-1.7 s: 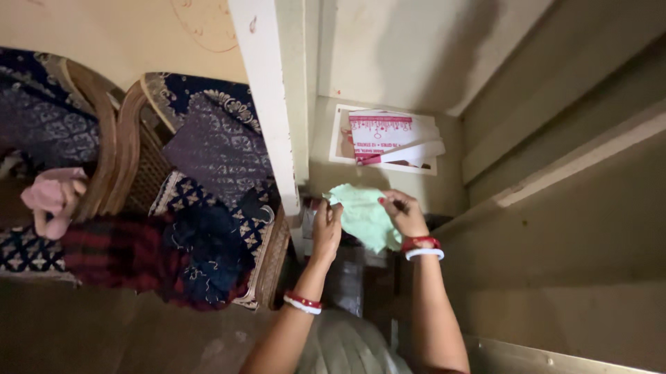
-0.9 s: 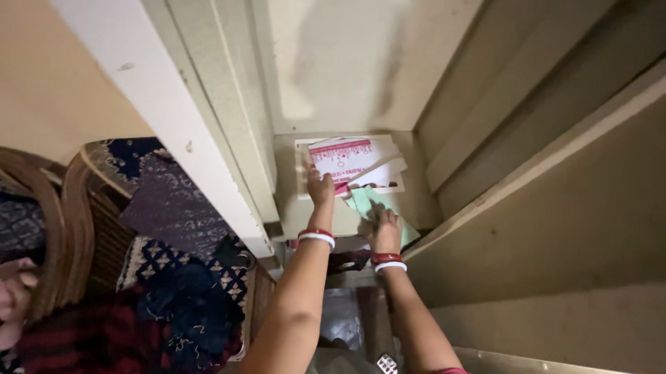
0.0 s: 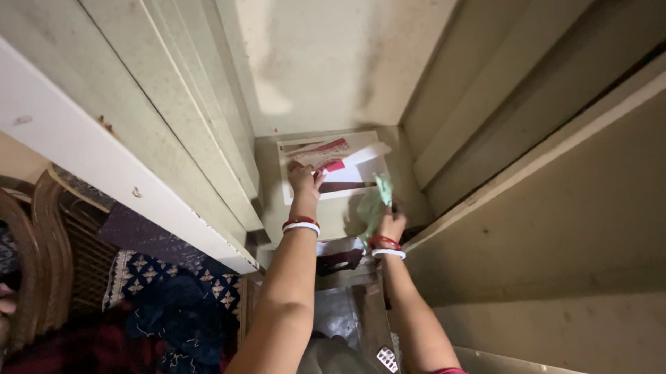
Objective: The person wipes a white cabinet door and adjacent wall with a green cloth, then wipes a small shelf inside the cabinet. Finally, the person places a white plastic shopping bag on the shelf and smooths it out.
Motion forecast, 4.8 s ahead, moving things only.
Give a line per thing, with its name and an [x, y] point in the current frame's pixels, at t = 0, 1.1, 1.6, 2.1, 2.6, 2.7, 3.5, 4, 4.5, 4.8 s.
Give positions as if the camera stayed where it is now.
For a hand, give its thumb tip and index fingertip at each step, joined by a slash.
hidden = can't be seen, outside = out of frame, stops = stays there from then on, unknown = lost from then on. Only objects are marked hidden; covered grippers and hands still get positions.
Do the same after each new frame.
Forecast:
light green cloth: [379, 203] [361, 165] outside stops
white shopping bag with pink print: [331, 159] [322, 168] [326, 173] [345, 180] [348, 269] [342, 284] outside outside outside outside
left hand: [312, 165]/[301, 157] [315, 198]/[307, 176] [316, 186]/[303, 166] [340, 198]/[290, 165] [335, 254]/[341, 251] [347, 280]/[353, 276] outside outside outside outside
right hand: [386, 206]/[389, 200] [354, 178]/[356, 171] [353, 192]/[353, 180] [384, 170]/[377, 166] [377, 277]/[399, 249] [351, 328]/[379, 281] outside outside outside outside

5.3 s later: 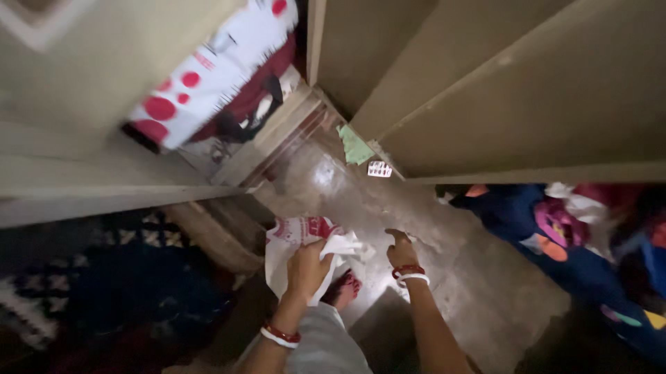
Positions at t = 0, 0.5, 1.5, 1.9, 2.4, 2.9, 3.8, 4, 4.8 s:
light green cloth: [354, 145] [354, 145] [345, 200] [372, 250] [368, 161] outside outside outside outside
white shopping bag with pink print: [310, 247] [307, 166] [319, 178] [355, 222] [290, 147] [287, 68] [284, 59] [279, 66] [278, 67]
left hand: [333, 254]/[328, 244] [313, 189]/[307, 173] [317, 200]/[313, 184] [343, 235]/[335, 226] [273, 119]/[235, 97] [219, 25]/[188, 6] outside outside outside
right hand: [394, 246]/[387, 228] [366, 162]/[366, 147] [351, 204]/[350, 199] [385, 243]/[383, 240] [414, 139]/[407, 138] outside outside outside outside

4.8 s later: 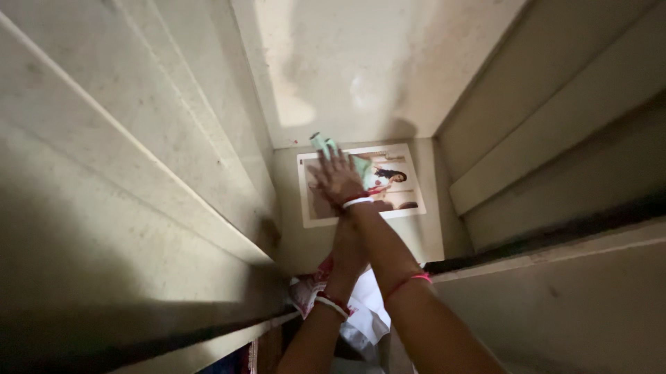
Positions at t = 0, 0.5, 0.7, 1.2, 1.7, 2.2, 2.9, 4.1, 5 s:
light green cloth: [349, 161] [417, 152] [434, 143] [437, 174] [452, 234] [428, 218] [344, 260] [386, 144] [321, 137]
white shopping bag with pink print: [359, 306] [373, 285] [375, 280] [371, 286] [363, 301] [357, 351] [351, 365] [369, 280] [354, 296]
left hand: [375, 230]/[369, 209] [375, 231]/[364, 211] [375, 228]/[363, 210] [374, 229]/[361, 206] [365, 246]/[354, 227] [355, 333]/[343, 302] [349, 335]/[336, 311] [360, 228]/[340, 206] [354, 227]/[328, 201]
right hand: [316, 176]/[316, 156] [385, 162]/[407, 143] [399, 155]/[430, 143] [398, 189]/[433, 177] [408, 232]/[442, 232] [415, 249]/[426, 233] [364, 271]/[357, 268] [359, 153]/[379, 140] [306, 158]/[321, 140]

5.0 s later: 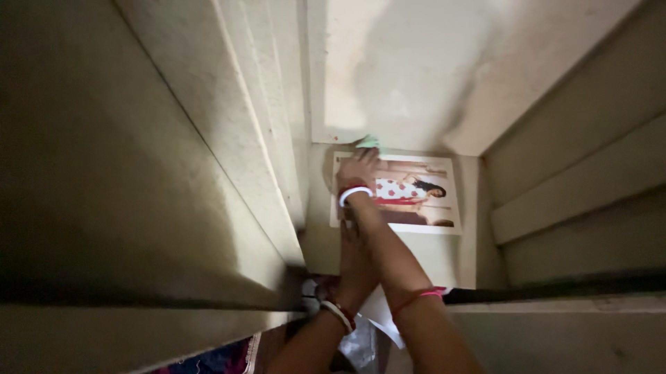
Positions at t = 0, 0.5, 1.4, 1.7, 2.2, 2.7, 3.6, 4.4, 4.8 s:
light green cloth: [366, 143] [314, 132] [314, 163] [336, 133] [324, 180] [323, 174] [470, 206] [491, 162] [444, 182]
white shopping bag with pink print: [380, 315] [372, 308] [379, 310] [372, 313] [374, 312] [362, 333] [393, 332] [409, 295] [412, 298]
left hand: [391, 242]/[369, 210] [393, 238]/[370, 205] [389, 237]/[369, 209] [387, 240]/[372, 213] [384, 244]/[376, 219] [375, 292]/[376, 269] [397, 285]/[393, 267] [406, 241]/[398, 229] [408, 242]/[398, 229]
right hand: [347, 162]/[365, 146] [321, 147]/[321, 132] [320, 182]/[312, 176] [332, 163]/[335, 145] [325, 186]/[312, 179] [318, 200]/[309, 181] [469, 231]/[479, 212] [457, 170]/[483, 162] [452, 194]/[463, 174]

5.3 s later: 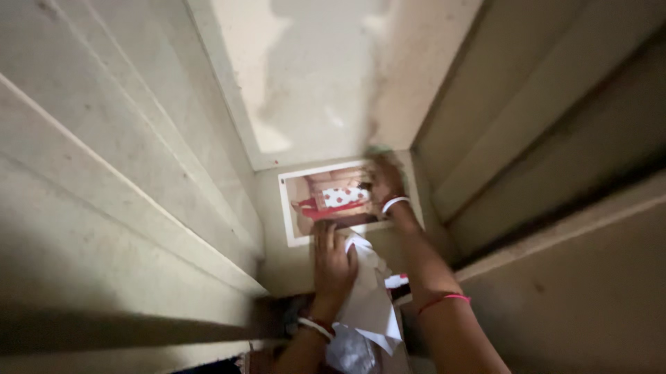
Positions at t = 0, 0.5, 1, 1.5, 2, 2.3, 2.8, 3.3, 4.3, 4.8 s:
light green cloth: [379, 158] [406, 154] [419, 174] [372, 207] [345, 228] [323, 290] outside outside outside outside
white shopping bag with pink print: [367, 291] [367, 298] [364, 298] [363, 290] [345, 372] outside outside outside outside outside
left hand: [351, 245]/[340, 232] [351, 249]/[338, 236] [350, 250]/[339, 237] [354, 255]/[344, 242] [331, 346]/[322, 332] outside outside outside outside outside
right hand: [372, 174]/[369, 165] [400, 178]/[403, 163] [412, 182]/[414, 169] [388, 218]/[387, 204] [320, 245]/[314, 232] [318, 309]/[292, 300] outside outside outside outside

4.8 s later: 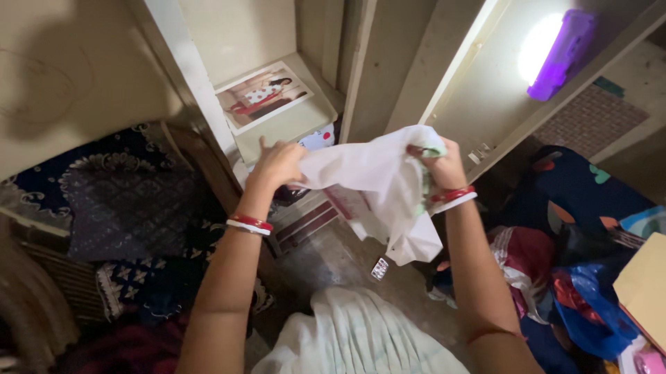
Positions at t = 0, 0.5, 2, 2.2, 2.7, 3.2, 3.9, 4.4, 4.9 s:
light green cloth: [428, 166] [388, 152] [393, 136] [390, 127] [341, 101] [318, 69] [321, 85] [330, 76] [330, 76]
white shopping bag with pink print: [380, 187] [348, 198] [303, 185] [306, 165] [300, 109] [283, 80] [280, 84] [280, 81] [274, 85]
left hand: [306, 183]/[310, 154] [375, 143]/[379, 129] [187, 217]/[181, 217] [219, 205]/[217, 199] [280, 122]/[260, 103] [244, 73]/[216, 54] [247, 73]/[218, 56] [269, 78]/[250, 74] [242, 65]/[220, 62]
right hand: [410, 147]/[410, 143] [372, 154]/[379, 122] [387, 128]/[390, 120] [385, 116]/[379, 102] [336, 76]/[335, 40] [311, 53]/[316, 22] [300, 54]/[308, 27] [288, 65]/[290, 52] [267, 62]/[269, 46]

